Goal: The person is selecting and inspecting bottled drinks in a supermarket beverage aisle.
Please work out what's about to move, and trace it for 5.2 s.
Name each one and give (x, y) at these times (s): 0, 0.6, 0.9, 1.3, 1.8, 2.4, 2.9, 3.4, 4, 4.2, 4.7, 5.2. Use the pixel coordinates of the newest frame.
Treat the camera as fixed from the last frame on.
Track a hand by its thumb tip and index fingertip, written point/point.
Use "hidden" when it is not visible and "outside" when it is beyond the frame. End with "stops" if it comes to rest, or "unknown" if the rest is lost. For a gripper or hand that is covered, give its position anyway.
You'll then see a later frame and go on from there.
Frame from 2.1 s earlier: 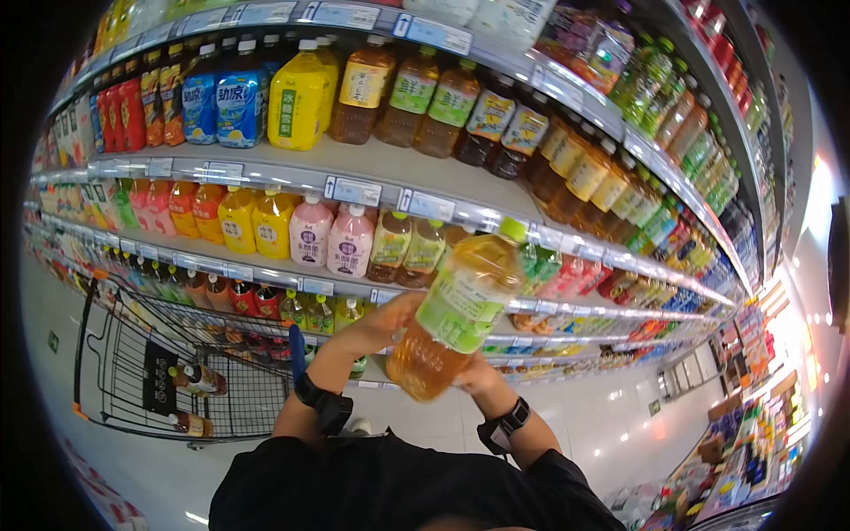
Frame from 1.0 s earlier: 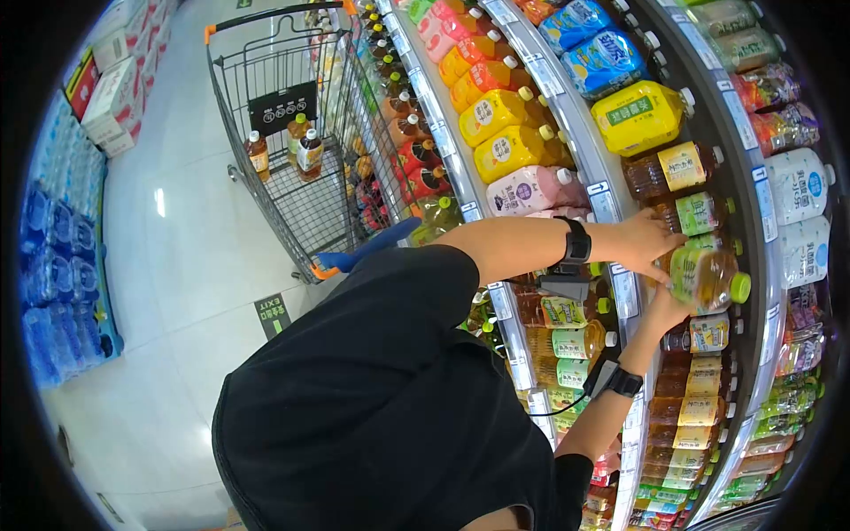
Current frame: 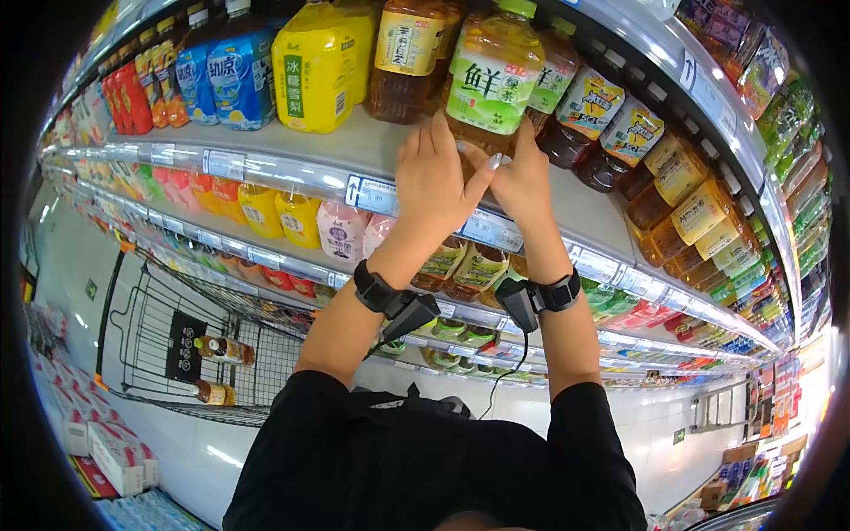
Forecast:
green tea bottle with green cap and label: (491, 88) (488, 95) (489, 95) (486, 89) (484, 90) (478, 88) (470, 82) (475, 80) (468, 83) stops
left hand: (493, 163)/(443, 110) (495, 169)/(439, 96) (490, 160)/(440, 103) (468, 146)/(431, 99) (457, 147)/(428, 100) (472, 157)/(440, 104) (466, 151)/(439, 96) (476, 147)/(456, 101) (578, 376)/(555, 369) (599, 467)/(588, 449) outside outside
right hand: (463, 147)/(507, 117) (473, 158)/(532, 107) (477, 151)/(524, 110) (473, 148)/(518, 120) (471, 148)/(515, 121) (479, 154)/(513, 119) (476, 157)/(508, 116) (526, 160)/(534, 164) (577, 366)/(551, 374) (596, 455)/(568, 450) outside outside

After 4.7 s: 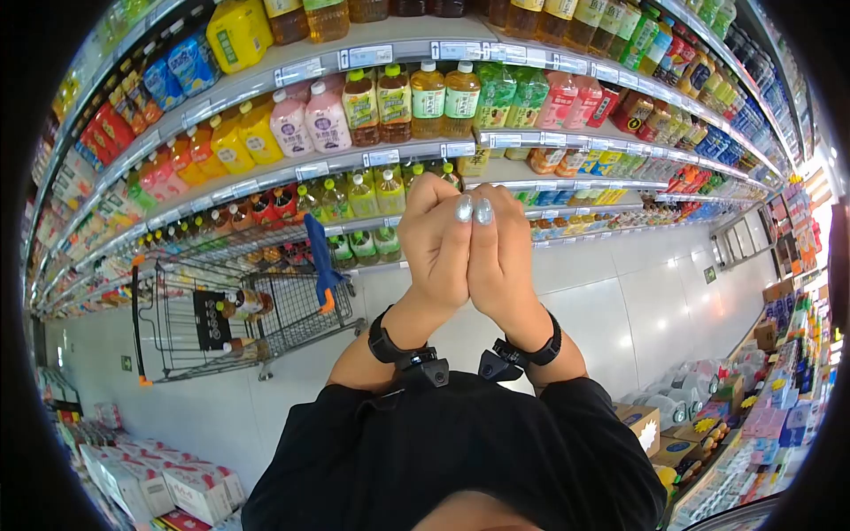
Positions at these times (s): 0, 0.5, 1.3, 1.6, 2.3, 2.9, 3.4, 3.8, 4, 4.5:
left hand: (468, 211)/(480, 220) (265, 325)/(290, 306) (101, 423)/(98, 403) (102, 415)/(99, 395) (109, 320)/(105, 313) (197, 278)/(197, 275) (227, 339)/(229, 342) (225, 342)/(226, 344) (231, 349)/(232, 349) (239, 354)/(242, 358)
right hand: (467, 207)/(459, 221) (263, 317)/(283, 316) (93, 377)/(106, 383) (99, 358)/(109, 372) (127, 256)/(132, 277) (209, 253)/(207, 261) (236, 332)/(240, 325) (228, 344)/(229, 343) (227, 346)/(232, 347) (218, 348)/(217, 340)

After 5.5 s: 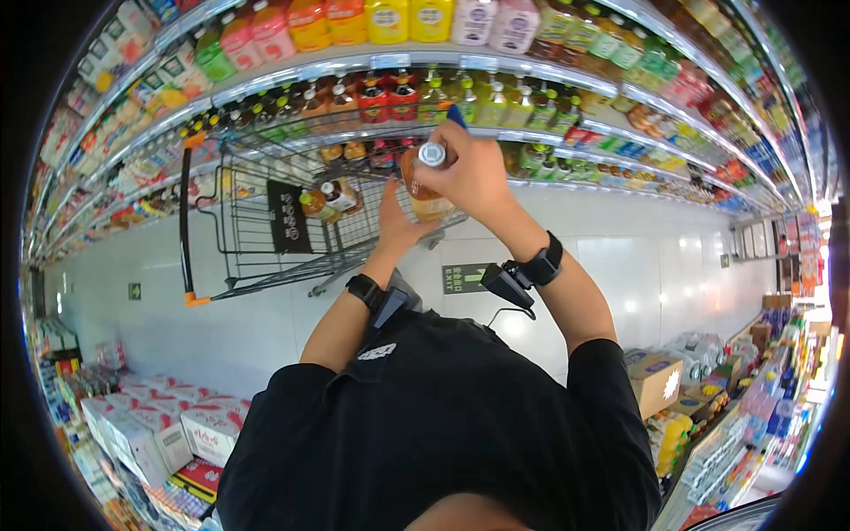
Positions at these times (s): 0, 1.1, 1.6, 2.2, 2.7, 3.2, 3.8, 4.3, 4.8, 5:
jasmine tea bottle with yellow label and white cap: (428, 183) (673, 76) (739, 86) (742, 103) (766, 106) (773, 128) (778, 131) (776, 149) (764, 136) (757, 125)
left hand: (435, 219)/(402, 176) (631, 112)/(619, 69) (702, 122)/(707, 87) (704, 132)/(723, 136) (729, 135)/(740, 96) (742, 156)/(748, 116) (753, 154)/(736, 107) (741, 113)/(752, 143) (725, 113)/(739, 138) (727, 119)/(730, 134)
right hand: (423, 164)/(439, 147) (643, 110)/(664, 96) (726, 109)/(706, 74) (734, 141)/(718, 87) (750, 120)/(744, 91) (757, 134)/(758, 116) (766, 152)/(772, 132) (764, 153)/(765, 137) (757, 140)/(759, 129) (750, 135)/(744, 116)

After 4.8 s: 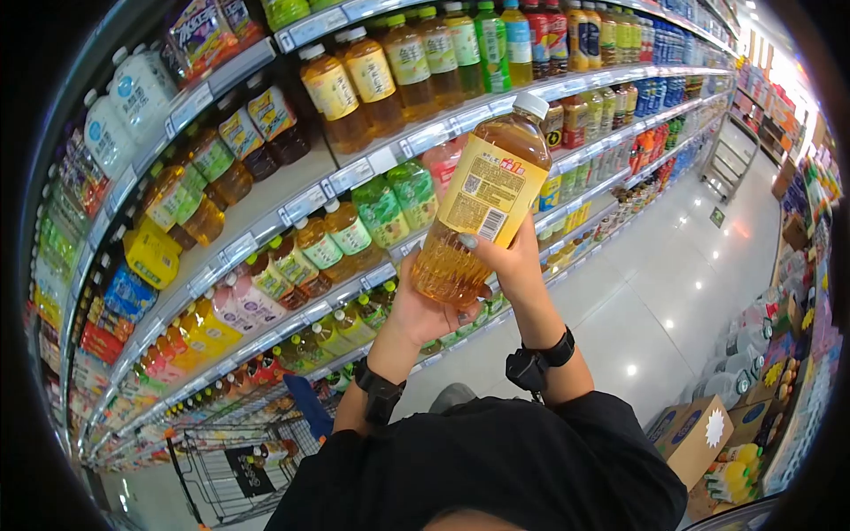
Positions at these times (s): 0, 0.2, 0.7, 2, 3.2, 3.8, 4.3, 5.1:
jasmine tea bottle with yellow label and white cap: (485, 202) (458, 208) (349, 207) (237, 193) (160, 258) (156, 237) (157, 234) (158, 230)
left hand: (409, 244)/(470, 247) (395, 271)/(452, 257) (315, 257)/(284, 211) (239, 216)/(208, 203) (180, 258)/(165, 260) (172, 254)/(158, 260) (175, 260)/(149, 262) (177, 255)/(156, 257)
right hand: (468, 239)/(492, 182) (448, 248)/(442, 204) (335, 250)/(332, 209) (225, 223)/(223, 176) (170, 267)/(155, 222) (163, 265)/(164, 217) (166, 263)/(163, 216) (168, 255)/(157, 212)

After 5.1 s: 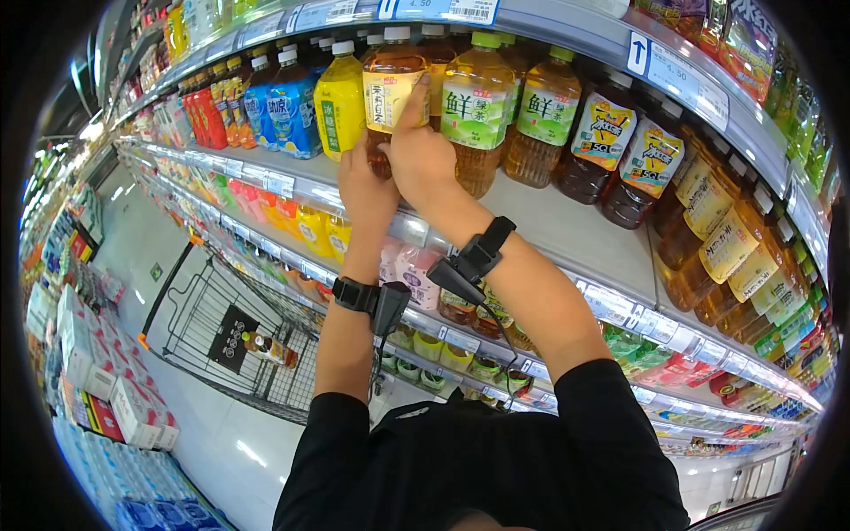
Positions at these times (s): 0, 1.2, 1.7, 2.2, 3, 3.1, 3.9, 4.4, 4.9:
left hand: (397, 159)/(367, 131) (386, 157)/(355, 141) (490, 169)/(447, 118) (489, 177)/(449, 116) (482, 179)/(453, 122) (492, 192)/(470, 133) outside/(643, 484) outside (129, 468)/(171, 447)
right hand: (386, 148)/(430, 86) (401, 155)/(416, 123) (553, 109)/(567, 100) (499, 161)/(515, 124) (507, 168)/(538, 123) (524, 193)/(550, 160) (479, 493)/(489, 452) outside (191, 480)/(196, 476)

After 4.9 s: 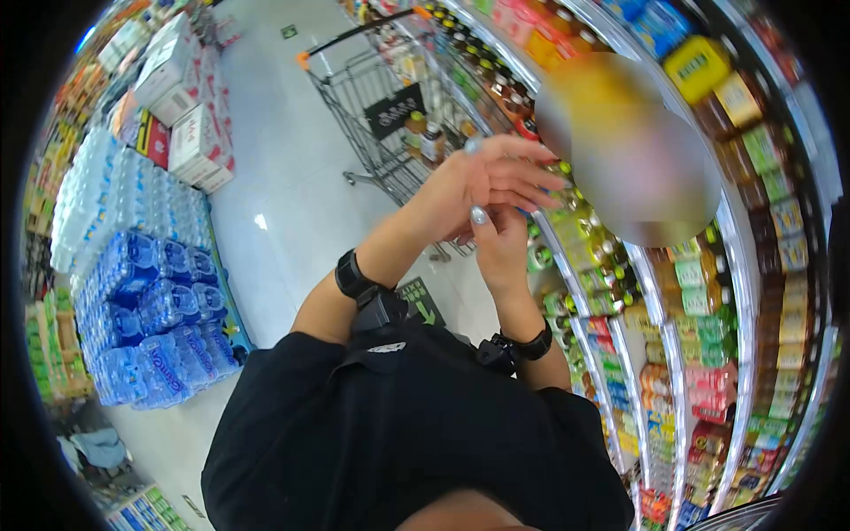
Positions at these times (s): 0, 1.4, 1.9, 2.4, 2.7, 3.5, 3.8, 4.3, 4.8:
dark iced tea bottle with white label: (433, 143) (433, 143) (433, 141) (430, 138) (424, 145) (445, 308) (480, 326) (589, 166) hidden
left hand: (471, 129)/(549, 154) (400, 140)/(400, 141) (408, 143)/(407, 149) (404, 154)/(406, 147) (393, 149)/(425, 126) (430, 319)/(476, 294) (436, 354)/(507, 332) (502, 153)/(585, 142) unknown
right hand: (470, 204)/(458, 204) (426, 117)/(432, 116) (427, 125)/(432, 126) (429, 124)/(432, 127) (427, 113)/(431, 115) (373, 311)/(392, 309) (410, 366)/(422, 378) (629, 219)/(583, 232) (670, 192)/(642, 202)

